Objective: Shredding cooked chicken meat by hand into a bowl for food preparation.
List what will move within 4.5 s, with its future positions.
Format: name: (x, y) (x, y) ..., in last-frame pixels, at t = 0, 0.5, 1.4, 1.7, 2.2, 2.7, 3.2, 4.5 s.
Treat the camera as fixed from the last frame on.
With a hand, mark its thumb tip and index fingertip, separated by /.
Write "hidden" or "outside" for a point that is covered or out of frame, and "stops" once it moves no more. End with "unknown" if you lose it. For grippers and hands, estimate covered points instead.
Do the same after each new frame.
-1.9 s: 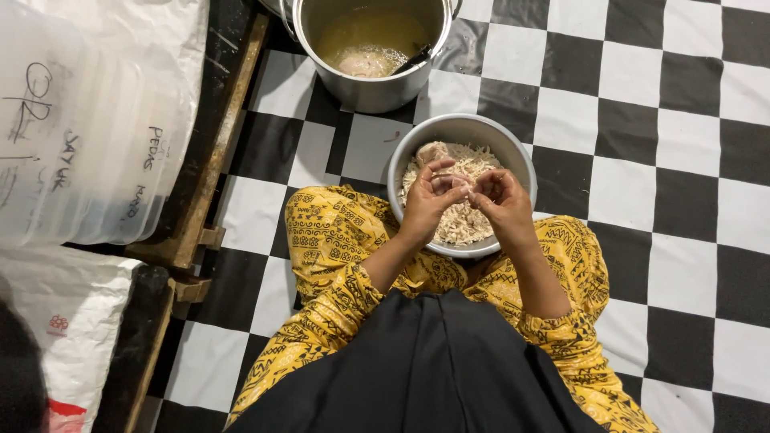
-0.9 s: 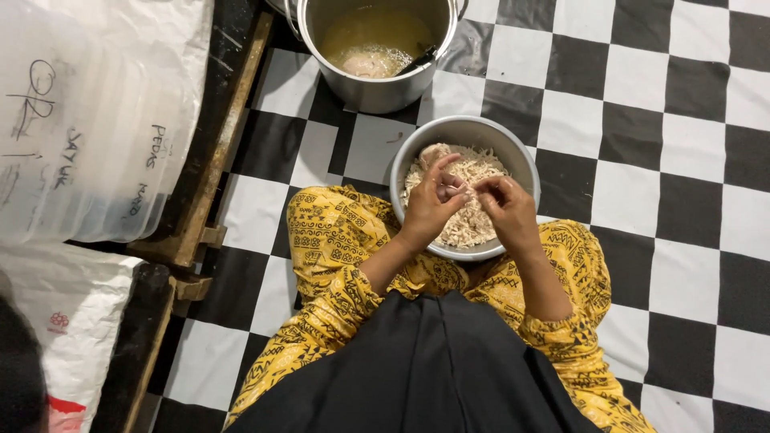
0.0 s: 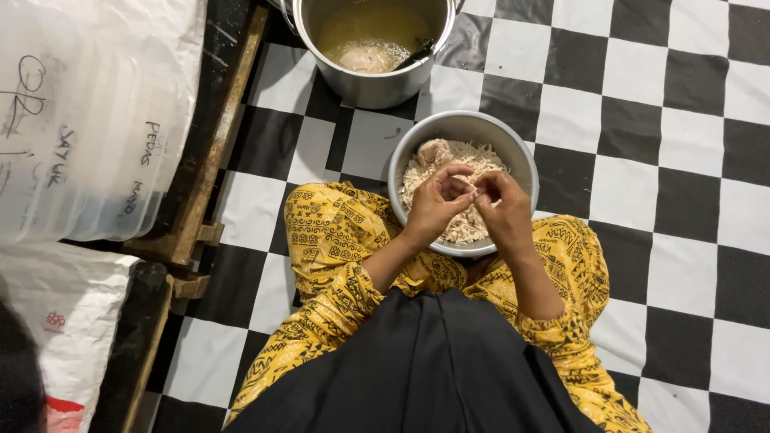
small piece of cooked chicken: (466, 184) (463, 186) (450, 180) (462, 187) hidden hidden hidden (456, 189)
left hand: (477, 198)/(472, 171) (472, 196)/(463, 164) (460, 189)/(463, 168) (464, 193)/(462, 163) (454, 218)/(453, 215) (438, 217)/(440, 211) (440, 194)/(444, 187) (450, 204)/(457, 188)
right hand: (477, 195)/(477, 186) (479, 195)/(478, 187) (484, 186)/(485, 175) (472, 198)/(478, 186) (480, 200)/(482, 199) (492, 202)/(494, 196) (482, 174)/(484, 172) (452, 199)/(460, 181)

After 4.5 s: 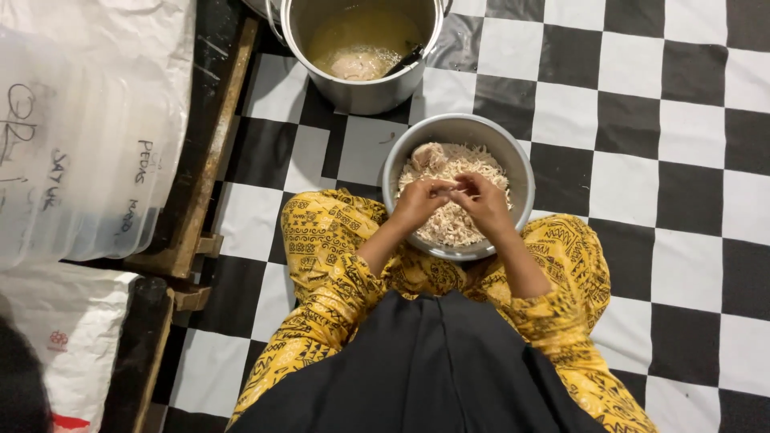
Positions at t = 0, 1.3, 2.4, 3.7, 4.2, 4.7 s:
small piece of cooked chicken: (451, 188) (466, 172) (467, 178) (468, 176) (467, 176) (459, 183)
left hand: (446, 203)/(453, 187) (478, 183)/(468, 159) (479, 185)/(471, 160) (476, 179)/(463, 148) (469, 170)/(466, 156) (460, 173)/(468, 167)
right hand: (448, 198)/(456, 180) (474, 192)/(480, 171) (479, 185)/(477, 177) (479, 187)/(477, 176) (479, 187)/(481, 179) (498, 180)/(498, 173)

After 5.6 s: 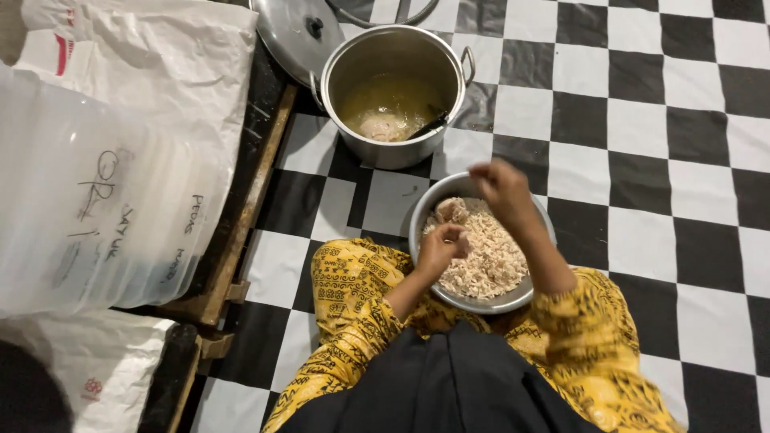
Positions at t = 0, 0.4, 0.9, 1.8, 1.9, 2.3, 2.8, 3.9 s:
small piece of cooked chicken: (455, 238) (472, 235) (461, 240) (467, 239) (468, 233) (466, 236) (462, 234) (468, 237)
left hand: (466, 236)/(465, 228) (470, 240)/(470, 224) (456, 230)/(454, 211) (473, 241)/(460, 212) (469, 237)/(460, 215) (468, 235)/(464, 222) (464, 232)/(457, 213) (466, 234)/(465, 230)
right hand: (473, 179)/(470, 174) (472, 244)/(478, 229) (486, 242)/(492, 224) (486, 238)/(480, 232) (483, 239)/(480, 232) (471, 247)/(474, 232) (466, 244)/(471, 232) (475, 241)/(473, 226)

